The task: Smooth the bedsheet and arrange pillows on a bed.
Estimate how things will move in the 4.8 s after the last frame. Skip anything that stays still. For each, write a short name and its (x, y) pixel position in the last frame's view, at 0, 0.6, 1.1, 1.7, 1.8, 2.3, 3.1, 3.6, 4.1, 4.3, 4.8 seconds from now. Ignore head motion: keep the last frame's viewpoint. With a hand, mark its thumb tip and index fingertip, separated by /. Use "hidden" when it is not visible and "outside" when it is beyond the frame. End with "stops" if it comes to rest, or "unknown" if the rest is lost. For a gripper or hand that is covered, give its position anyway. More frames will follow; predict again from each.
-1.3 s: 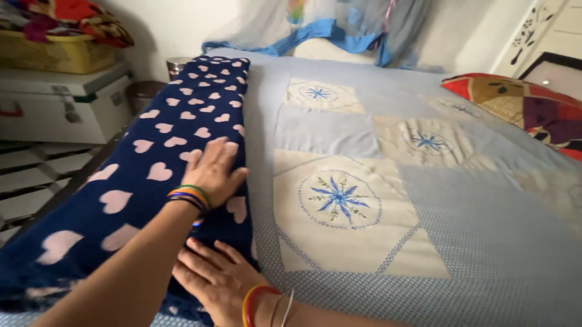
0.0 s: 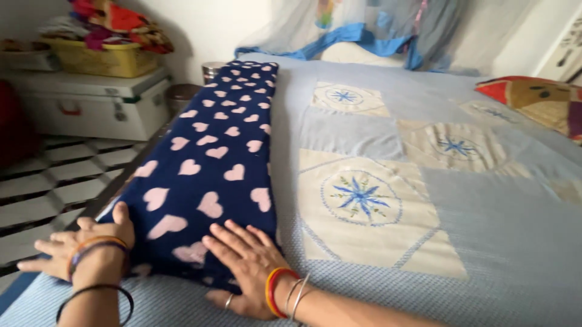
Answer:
folded navy blanket with pink hearts: (218, 150) (228, 124) stops
left hand: (121, 207)/(78, 221) (187, 234)/(133, 233) (124, 257)/(47, 271) outside outside outside (142, 324)/(126, 282) outside/(174, 292) outside/(233, 312) outside/(239, 321) (156, 302)/(191, 249)
right hand: (213, 299)/(210, 235) (255, 250)/(254, 202) (253, 253)/(252, 212) (245, 275)/(246, 228) (240, 283)/(242, 233) outside (168, 311)/(202, 263) outside/(238, 277) outside/(312, 281) (274, 317)/(310, 275) (312, 283)/(348, 261)

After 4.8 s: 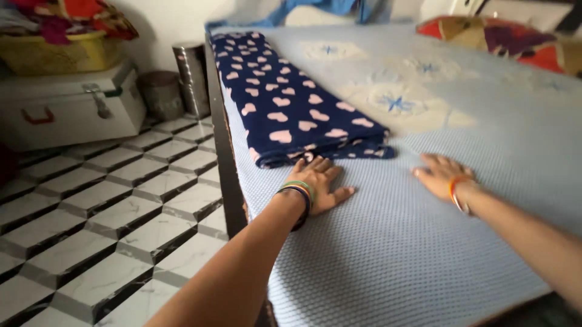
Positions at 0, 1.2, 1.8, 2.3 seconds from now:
folded navy blanket with pink hearts: (277, 98) (277, 94) (272, 89) (269, 87)
left hand: (355, 190)/(340, 165) (309, 141)/(304, 126) (283, 170)/(293, 160) (283, 241)/(298, 235)
right hand: (410, 170)/(422, 154) (310, 149)/(325, 135) (313, 148)/(329, 130) (323, 161)/(343, 142)

